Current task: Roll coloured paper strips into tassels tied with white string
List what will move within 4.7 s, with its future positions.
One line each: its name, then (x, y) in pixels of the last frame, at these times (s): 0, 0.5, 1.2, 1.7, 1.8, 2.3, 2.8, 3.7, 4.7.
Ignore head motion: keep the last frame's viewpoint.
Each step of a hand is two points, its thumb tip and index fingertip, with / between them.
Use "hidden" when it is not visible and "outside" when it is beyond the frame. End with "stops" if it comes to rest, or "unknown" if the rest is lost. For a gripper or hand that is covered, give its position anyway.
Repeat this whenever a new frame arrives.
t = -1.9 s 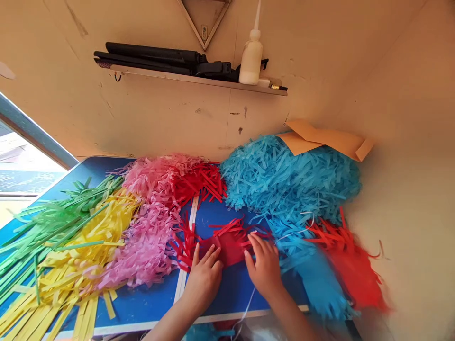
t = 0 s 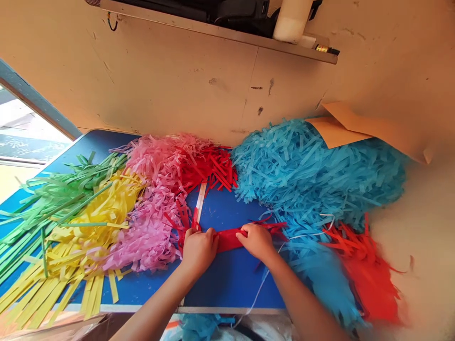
left hand: (216, 234)/(212, 239) (219, 238)/(222, 238) (213, 241)/(221, 242) (215, 233)/(212, 239) (215, 232)/(211, 239) (215, 231)/(216, 233) (219, 234)/(218, 235) (212, 235)/(210, 241) (218, 238)/(221, 240)
right hand: (239, 232)/(244, 239) (242, 230)/(240, 225) (235, 244)/(231, 238) (236, 230)/(240, 234) (235, 230)/(240, 234) (243, 225)/(241, 218) (231, 231)/(230, 230) (242, 232)/(245, 237) (231, 236)/(232, 238)

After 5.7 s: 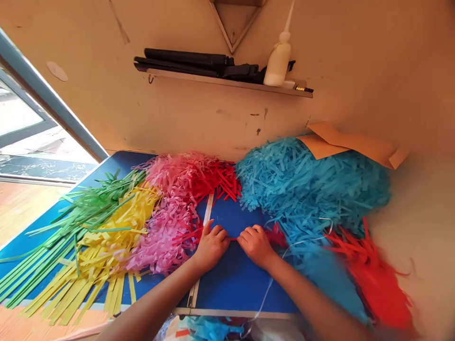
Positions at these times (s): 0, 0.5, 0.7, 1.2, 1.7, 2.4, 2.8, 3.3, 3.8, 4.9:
red fringed paper tassel: (233, 240) (236, 242) (236, 241) (234, 240) (245, 278) (242, 275) (237, 295) (241, 292) (235, 298) (249, 295)
white string: (269, 286) (269, 286) (269, 286) (269, 286) (269, 286) (269, 286) (275, 266) (266, 298) (265, 304) (275, 272)
left hand: (229, 239)/(228, 242) (225, 239)/(223, 242) (225, 238)/(223, 241) (232, 242)/(234, 245) (240, 254)/(246, 257) (240, 258)/(241, 261) (241, 250)/(240, 259) (249, 258)/(251, 263) (257, 274)/(254, 265) (254, 265)/(253, 271)
right hand: (240, 239)/(239, 244) (249, 240)/(251, 244) (250, 239)/(251, 242) (239, 242)/(239, 245) (240, 259)/(240, 266) (252, 239)/(249, 242) (274, 218)/(268, 216) (254, 260)/(254, 257) (255, 274)/(257, 269) (290, 247)/(286, 245)

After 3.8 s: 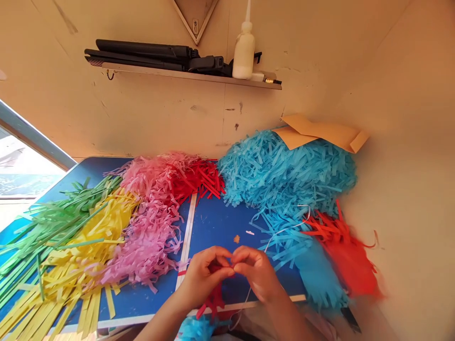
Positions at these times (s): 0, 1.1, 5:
red fringed paper tassel: (214, 296) (227, 291) hidden
white string: (248, 296) (258, 263) hidden
left hand: (236, 269)/(234, 260) (233, 261)/(232, 266) (176, 152)/(171, 151)
right hand: (233, 269)/(236, 263) (268, 237)/(265, 236) unknown

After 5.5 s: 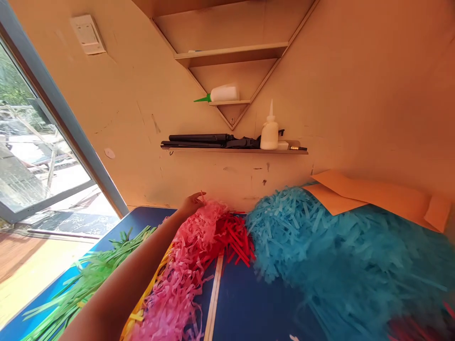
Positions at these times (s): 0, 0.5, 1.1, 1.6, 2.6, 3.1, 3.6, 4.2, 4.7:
pink paper tassel: (208, 212) (241, 334) outside outside outside outside outside outside outside
left hand: (207, 200)/(206, 199) (240, 303)/(245, 310) outside outside outside outside outside outside outside

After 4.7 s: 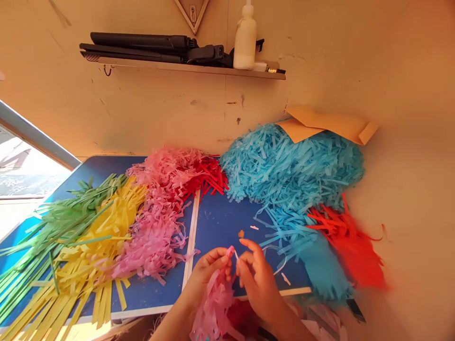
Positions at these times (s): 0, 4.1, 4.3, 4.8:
yellow fringed paper sheet: hidden (72, 155) (170, 178) (226, 225)
white string: (237, 257) (324, 241) stops
left hand: (229, 257)/(231, 258) (49, 147)/(61, 146) (174, 192)/(183, 189) (226, 244)/(229, 250)
right hand: (242, 259)/(238, 243) (282, 225)/(286, 212) (222, 255)/(217, 242) (256, 226)/(237, 209)

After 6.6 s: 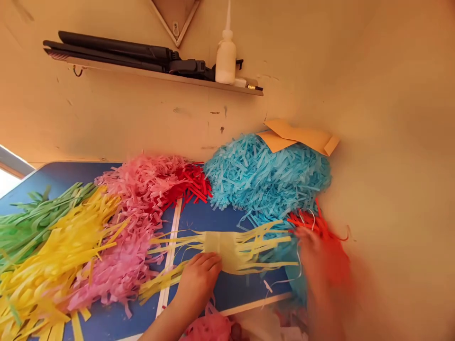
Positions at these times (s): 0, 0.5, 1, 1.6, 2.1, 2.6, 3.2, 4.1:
left hand: (216, 266)/(223, 266) (212, 271)/(219, 274) (204, 261)/(208, 265) (202, 251)/(201, 258) (202, 252)/(198, 260) (209, 267)/(211, 261) (203, 253)/(207, 254) (202, 251)/(203, 256)

